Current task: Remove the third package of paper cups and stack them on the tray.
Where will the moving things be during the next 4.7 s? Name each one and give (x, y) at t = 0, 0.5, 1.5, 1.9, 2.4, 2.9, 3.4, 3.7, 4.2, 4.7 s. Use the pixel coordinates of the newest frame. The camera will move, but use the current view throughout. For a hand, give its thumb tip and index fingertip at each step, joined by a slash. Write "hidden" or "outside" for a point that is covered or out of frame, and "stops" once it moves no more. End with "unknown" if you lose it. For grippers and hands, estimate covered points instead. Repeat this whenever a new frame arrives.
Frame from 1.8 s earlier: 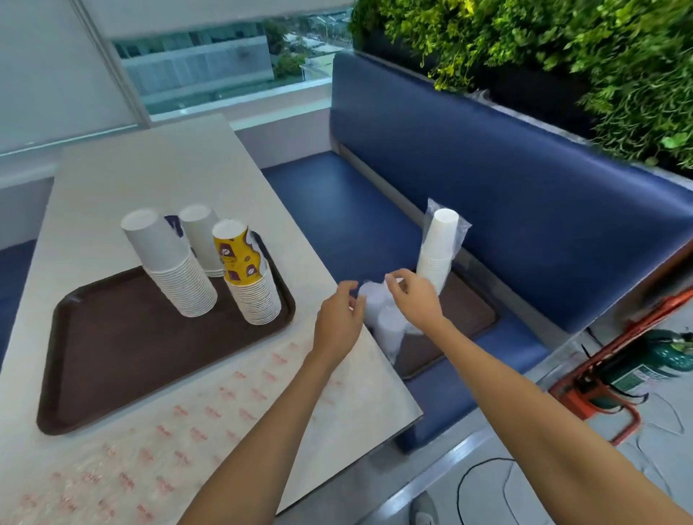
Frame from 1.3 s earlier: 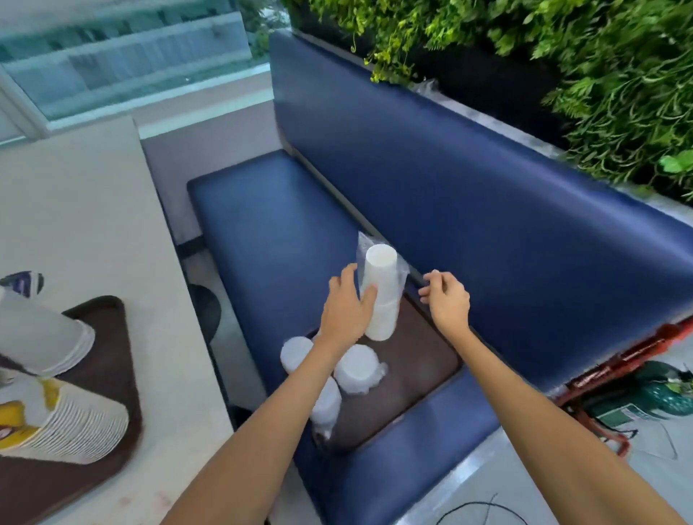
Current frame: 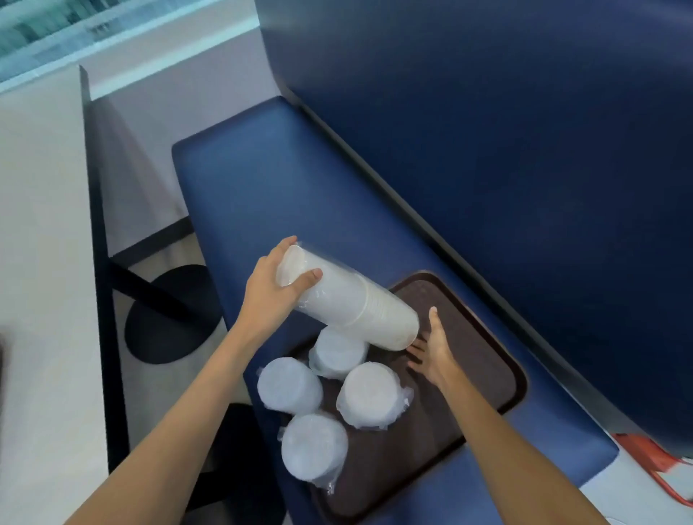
large white paper cup stack in plastic sleeve: (349, 301) (366, 306) hidden hidden hidden hidden hidden outside outside outside
left hand: (317, 266)/(298, 233) (241, 208)/(273, 237) unknown
right hand: (430, 308)/(410, 325) (442, 272)/(421, 299) unknown

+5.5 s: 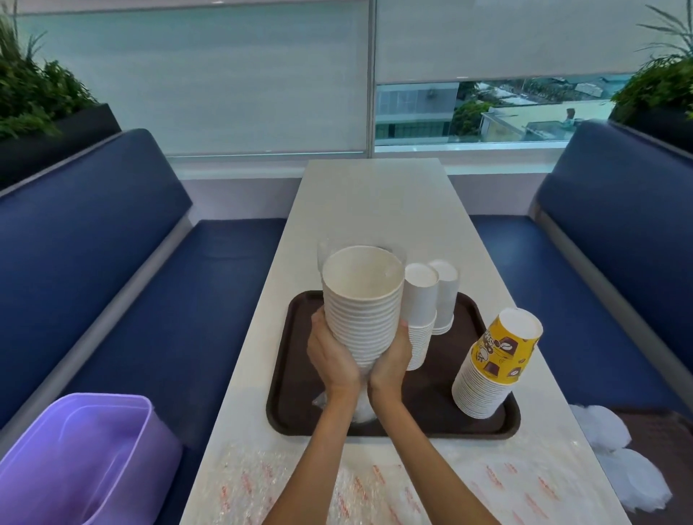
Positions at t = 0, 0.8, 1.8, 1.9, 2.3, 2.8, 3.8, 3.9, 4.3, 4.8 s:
left hand: (320, 312)/(345, 306) (308, 344)/(327, 342) (321, 331)/(334, 324) (323, 335)/(336, 329) (326, 343)/(333, 330) (326, 382)/(330, 368) (330, 389)/(333, 386) (327, 389)/(328, 387) (321, 395)/(324, 393) (313, 358)/(327, 356)
right hand: (398, 321)/(379, 318) (393, 356)/(380, 337) (386, 334)/(373, 323) (387, 340)/(374, 328) (386, 345)/(370, 338) (384, 384)/(380, 371) (377, 383)/(371, 389) (379, 384)/(372, 395) (385, 393)/(383, 407) (392, 369)/(373, 354)

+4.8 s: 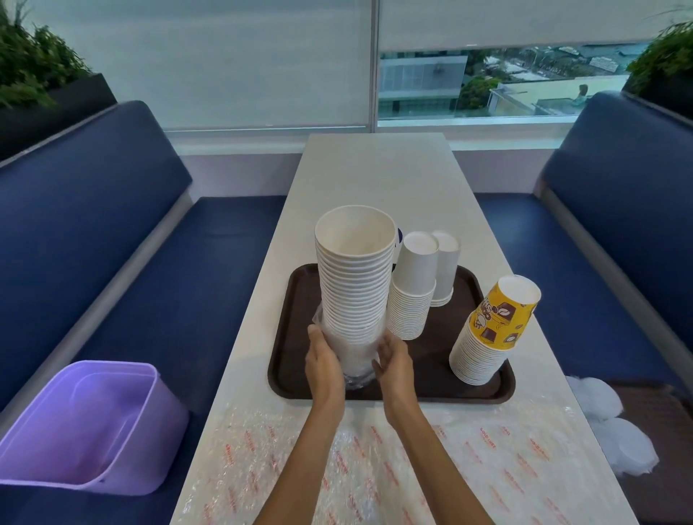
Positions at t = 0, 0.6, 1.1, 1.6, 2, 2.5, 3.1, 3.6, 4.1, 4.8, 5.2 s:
large white paper cup stack in plastic sleeve: (355, 298) (352, 299) (355, 296) (354, 289) (353, 291) (385, 297) (372, 302) (370, 301) (361, 308) (346, 310) (349, 307)
stack of small white paper cups: (413, 286) (413, 286) (414, 284) (392, 253) (371, 211) stops
few nested large white paper cups: hidden hidden hidden hidden hidden hidden hidden (373, 235) (367, 211) (380, 217) (431, 166)
left hand: (313, 324)/(327, 325) (321, 339)/(329, 344) (372, 307)/(320, 270) (389, 307)/(328, 263) (386, 308)/(324, 267) (403, 319)/(366, 262) (399, 307)/(343, 251) (401, 305)/(342, 247) (391, 305)/(338, 246) (373, 304)/(315, 249) (377, 308)/(319, 251)
right hand: (391, 336)/(372, 322) (379, 349)/(366, 348) (397, 311)/(434, 290) (369, 290)/(396, 269) (391, 276)/(392, 269) (374, 270)/(408, 219) (354, 258)/(376, 194) (346, 249)/(367, 207) (336, 201)/(358, 156) (415, 243)/(412, 185) (410, 218)/(441, 176)

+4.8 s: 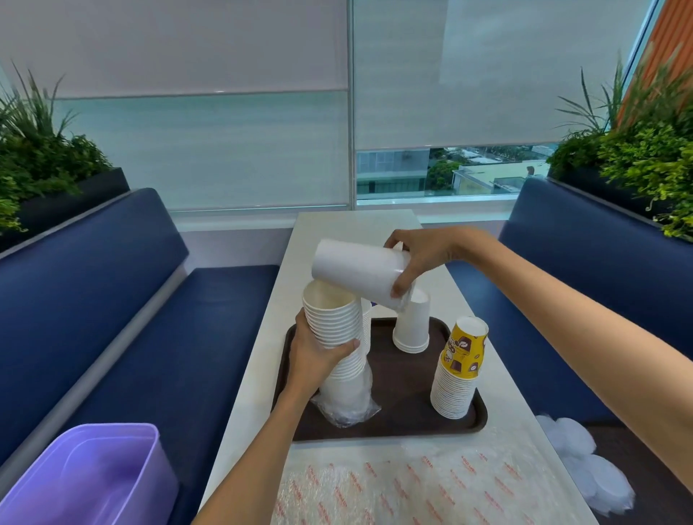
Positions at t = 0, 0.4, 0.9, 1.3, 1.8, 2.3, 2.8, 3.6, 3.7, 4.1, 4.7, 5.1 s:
large white paper cup stack in plastic sleeve: (340, 349) (342, 346) (348, 340) (347, 337) (348, 338) (346, 345) (347, 348) (344, 351) (342, 350) (338, 347) (346, 343) (345, 339)
few nested large white paper cups: (363, 272) (395, 238) (416, 268) (410, 283) (401, 312) stops
few nested large white paper cups: hidden hidden hidden hidden hidden hidden (343, 292) (347, 265) (351, 264) (361, 279) (410, 245) (411, 258)
right hand: (388, 290)/(384, 251) (384, 274)/(405, 245) (392, 286)/(428, 272) (390, 303)/(423, 289) (400, 250)/(413, 239) (331, 312)/(338, 276) (327, 299)/(340, 270) (333, 245)/(337, 213) (346, 234)/(350, 213) (380, 298)/(378, 272) (385, 266)/(426, 249) (388, 278)/(426, 263)

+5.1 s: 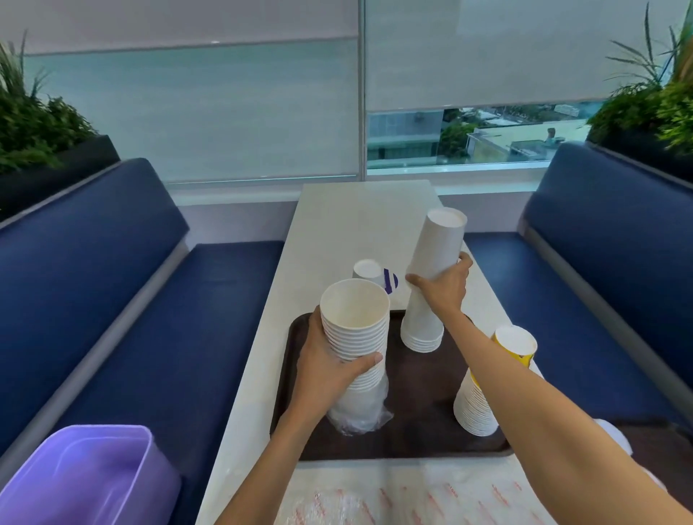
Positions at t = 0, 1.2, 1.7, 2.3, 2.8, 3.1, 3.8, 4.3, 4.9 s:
large white paper cup stack in plastic sleeve: (356, 354) (357, 364) (357, 369) (356, 374) (357, 369) (358, 367) (357, 361) (357, 365) (356, 370)
few nested large white paper cups: (436, 249) (434, 329) (434, 329) (434, 329) (434, 329) (434, 329) hidden hidden hidden
few nested large white paper cups: hidden hidden (352, 299) (388, 298) (419, 223) (442, 223) (428, 287) (427, 316) (427, 316)
right hand: (407, 272)/(453, 253) (333, 332)/(347, 277) (329, 301)/(347, 255) (413, 306)/(418, 251) (414, 269)/(430, 245) (411, 256)/(460, 238) (411, 292)/(465, 277) (344, 259)/(358, 236) (338, 338)/(351, 301)

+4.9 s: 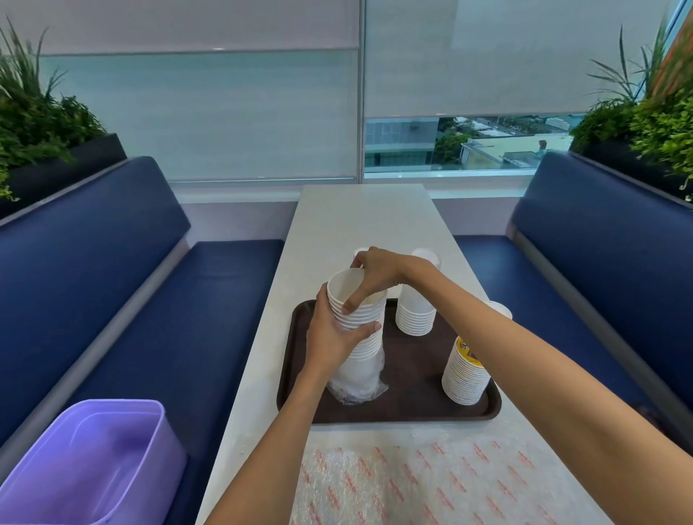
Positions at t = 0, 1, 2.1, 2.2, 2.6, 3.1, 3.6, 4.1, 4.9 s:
few nested large white paper cups: (353, 290) (389, 283) (426, 241) (423, 260) (426, 267) stops
few nested large white paper cups: hidden hidden hidden hidden hidden hidden (350, 288) (361, 266) (407, 209)
left hand: (380, 320)/(336, 279) (380, 323)/(340, 283) (378, 324)/(341, 283) (379, 322)/(341, 281) (383, 338)/(333, 294) (375, 326)/(331, 293) (376, 328)/(331, 293) (371, 328)/(327, 294) (371, 340)/(328, 299)
right hand: (342, 308)/(353, 279) (407, 291)/(403, 256) (400, 267)/(441, 252) (399, 268)/(450, 256) (368, 237)/(381, 220) (333, 308)/(350, 278) (332, 304)/(353, 285) (352, 243)/(358, 215) (399, 244)/(425, 218)

